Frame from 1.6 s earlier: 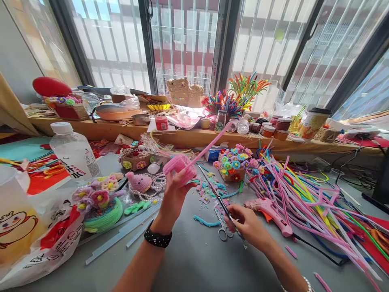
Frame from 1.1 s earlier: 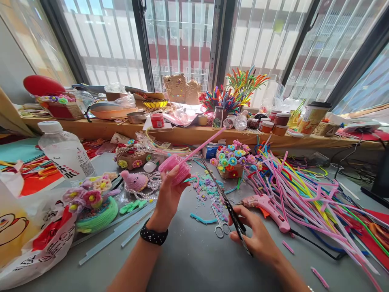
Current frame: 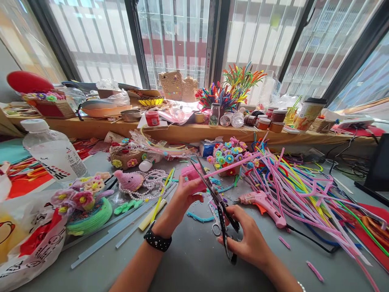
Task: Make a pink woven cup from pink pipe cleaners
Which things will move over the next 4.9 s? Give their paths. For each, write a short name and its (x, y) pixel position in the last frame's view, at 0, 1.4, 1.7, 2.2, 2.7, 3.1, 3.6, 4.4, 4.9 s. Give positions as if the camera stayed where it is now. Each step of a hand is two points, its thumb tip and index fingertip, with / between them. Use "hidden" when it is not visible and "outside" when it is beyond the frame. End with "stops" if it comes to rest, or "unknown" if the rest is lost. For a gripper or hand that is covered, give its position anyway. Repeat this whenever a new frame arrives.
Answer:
pink woven pipe cleaner cup: (193, 177) (196, 180) (197, 180) (195, 179) (197, 175) (201, 176) (216, 185) stops
large black-handled scissors: (218, 203) (221, 213) (220, 213) (222, 214) (193, 222) (190, 227) (195, 226) stops
pink pipe cleaner: (231, 166) (236, 170) (230, 176) (225, 182) (220, 189) stops
left hand: (202, 180)/(198, 173) (207, 183)/(201, 175) (207, 184)/(201, 174) (203, 182)/(198, 175) (200, 181)/(204, 172) (209, 182)/(203, 170) (217, 192)/(209, 177) (212, 192)/(214, 191) (216, 187)/(213, 177)
right hand: (220, 236)/(223, 222) (217, 238)/(226, 236) (219, 239)/(227, 237) (218, 227)/(221, 231) (195, 234)/(201, 238) (194, 238)/(197, 228) (214, 201)/(223, 172) (213, 204)/(221, 176) (212, 199)/(228, 177)

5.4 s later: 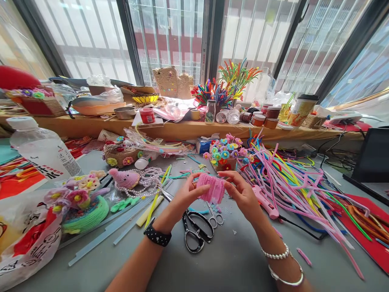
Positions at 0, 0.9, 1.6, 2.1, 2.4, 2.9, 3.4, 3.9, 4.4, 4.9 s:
pink woven pipe cleaner cup: (211, 188) (212, 189) (214, 186) (215, 186) (215, 186) (202, 174) (116, 159) (152, 155) (173, 157) (178, 160)
pink pipe cleaner: (216, 183) (216, 183) (216, 183) (216, 183) (216, 183) (216, 183) (216, 183) (216, 183) (211, 186) (219, 174)
left hand: (210, 184)/(207, 174) (214, 190)/(212, 175) (212, 188)/(211, 173) (214, 189)/(213, 174) (215, 190)/(214, 175) (199, 174)/(196, 163) (102, 165)/(115, 155) (138, 160)/(152, 158) (166, 161)/(170, 155) (175, 166)/(175, 165)
right hand: (224, 183)/(219, 178) (221, 186)/(223, 194) (218, 192)/(214, 192) (217, 193)/(210, 192) (218, 193)/(212, 193) (228, 177)/(220, 178) (217, 182)/(209, 192) (214, 197)/(208, 197) (213, 186)/(208, 189) (222, 176)/(217, 175)

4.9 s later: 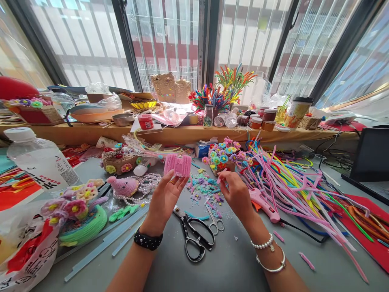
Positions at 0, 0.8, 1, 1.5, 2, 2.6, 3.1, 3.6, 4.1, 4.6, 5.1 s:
pink woven pipe cleaner cup: (177, 165) (204, 184) (205, 186) (203, 186) (204, 186) (205, 188) (209, 190) (208, 191) (207, 191) (208, 202) (208, 199)
pink pipe cleaner: (218, 180) (214, 204) (218, 202) (215, 206) (214, 211) (211, 216) (217, 226) (211, 222) (209, 221) (199, 235) (201, 231)
left hand: (174, 172)/(174, 171) (213, 192)/(211, 176) (214, 195)/(211, 178) (215, 192)/(198, 172) (217, 197)/(202, 177) (216, 198)/(203, 178) (218, 200)/(209, 179) (217, 198)/(207, 178) (216, 201)/(205, 179) (214, 212)/(211, 190) (213, 208)/(209, 190)
right hand: (222, 180)/(217, 179) (216, 186)/(217, 181) (216, 185)/(217, 185) (212, 185)/(212, 187) (213, 185)/(214, 183) (216, 185)/(209, 174) (213, 187)/(211, 178) (212, 188)/(210, 180) (212, 188)/(211, 188) (213, 195)/(216, 199) (211, 193)/(213, 199)

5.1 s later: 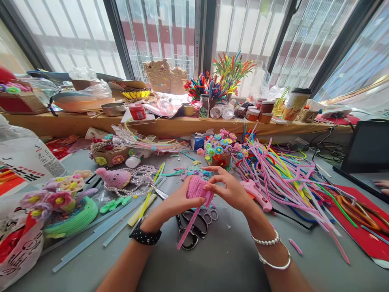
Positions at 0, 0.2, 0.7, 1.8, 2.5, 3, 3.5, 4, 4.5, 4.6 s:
pink woven pipe cleaner cup: (200, 191) (200, 192) (189, 175) (187, 172) (196, 176) (177, 167) (179, 167) (186, 171) (192, 173) (193, 174)
pink hot glue gun: (256, 192) (256, 192) (256, 192) (256, 192) (256, 192) (249, 190) (247, 187) (246, 166) (244, 167) (242, 167)
pink pipe cleaner: (191, 222) (193, 228) (211, 189) (213, 166) (220, 166) (187, 147) (187, 147) (196, 156) (208, 155) (210, 155)
left hand: (206, 199)/(202, 182) (208, 200)/(203, 187) (199, 178)/(187, 166) (191, 172)/(186, 164) (197, 177)/(196, 166) (174, 166)/(176, 159) (175, 167)/(177, 160) (184, 169)/(186, 159) (189, 172)/(193, 162) (190, 172)/(194, 162)
right hand: (204, 184)/(206, 191) (204, 186)/(207, 193) (207, 180)/(208, 167) (208, 180)/(207, 186) (218, 166)/(216, 168) (245, 182)/(256, 190) (249, 194)/(253, 193) (240, 174)/(248, 179) (232, 178)/(243, 175) (234, 177)/(242, 177)

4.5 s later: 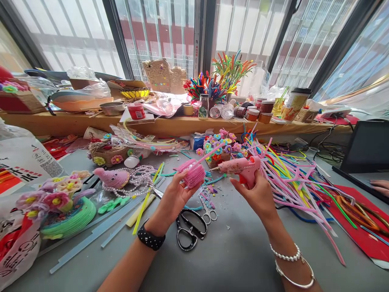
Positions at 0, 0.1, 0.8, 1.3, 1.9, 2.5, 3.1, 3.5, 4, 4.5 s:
pink woven pipe cleaner cup: (191, 174) (192, 174) (201, 179) (200, 179) (199, 179) (199, 178) (199, 178) (198, 177) stops
pink hot glue gun: (243, 167) (242, 167) (238, 170) (238, 170) (239, 170) (241, 170) (244, 168) (244, 168) (246, 167) (249, 187)
pink pipe cleaner: (208, 155) (209, 155) (221, 162) (221, 163) (220, 163) (221, 163) (220, 162) (219, 163) (219, 161) (222, 159)
left hand: (189, 173)/(192, 162) (189, 172)/(193, 162) (199, 176)/(200, 168) (199, 176)/(200, 168) (198, 176)/(200, 168) (198, 175)/(198, 167) (197, 175)/(199, 167) (197, 175)/(197, 167) (195, 173)/(192, 163) (193, 174)/(196, 161)
right hand: (231, 178)/(242, 175) (233, 178)/(242, 177) (232, 179)/(237, 171) (235, 180)/(238, 174) (238, 180)/(241, 180) (240, 179)/(242, 173) (242, 179)/(243, 174) (243, 178)/(244, 174) (242, 176)/(248, 174) (248, 186)/(254, 190)

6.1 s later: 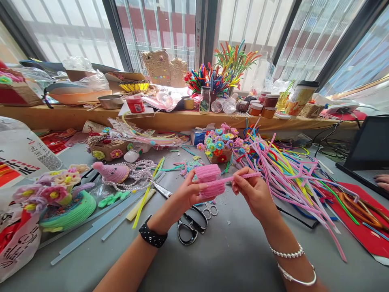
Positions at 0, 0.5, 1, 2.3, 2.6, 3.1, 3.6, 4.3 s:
pink woven pipe cleaner cup: (210, 181) (210, 181) (210, 182) (188, 171) (186, 171) (171, 165) (149, 158) (163, 163)
large black-handled scissors: (183, 216) (183, 216) (183, 216) (183, 216) (181, 214) (179, 208) (213, 186) (202, 193)
pink pipe cleaner: (238, 178) (237, 177) (236, 178) (215, 160) (214, 160) (202, 149) (169, 136) (192, 145)
left hand: (208, 184)/(210, 169) (209, 185)/(210, 170) (209, 186)/(212, 170) (196, 172)/(193, 164) (195, 172)/(192, 166) (180, 167)/(180, 163) (156, 156)/(159, 154) (171, 163)/(174, 159)
right hand: (235, 176)/(236, 180) (234, 176)/(235, 180) (232, 177)/(233, 181) (199, 212)/(202, 213) (184, 227)/(186, 218) (189, 220)/(191, 219) (216, 197)/(215, 195) (209, 220)/(209, 202)

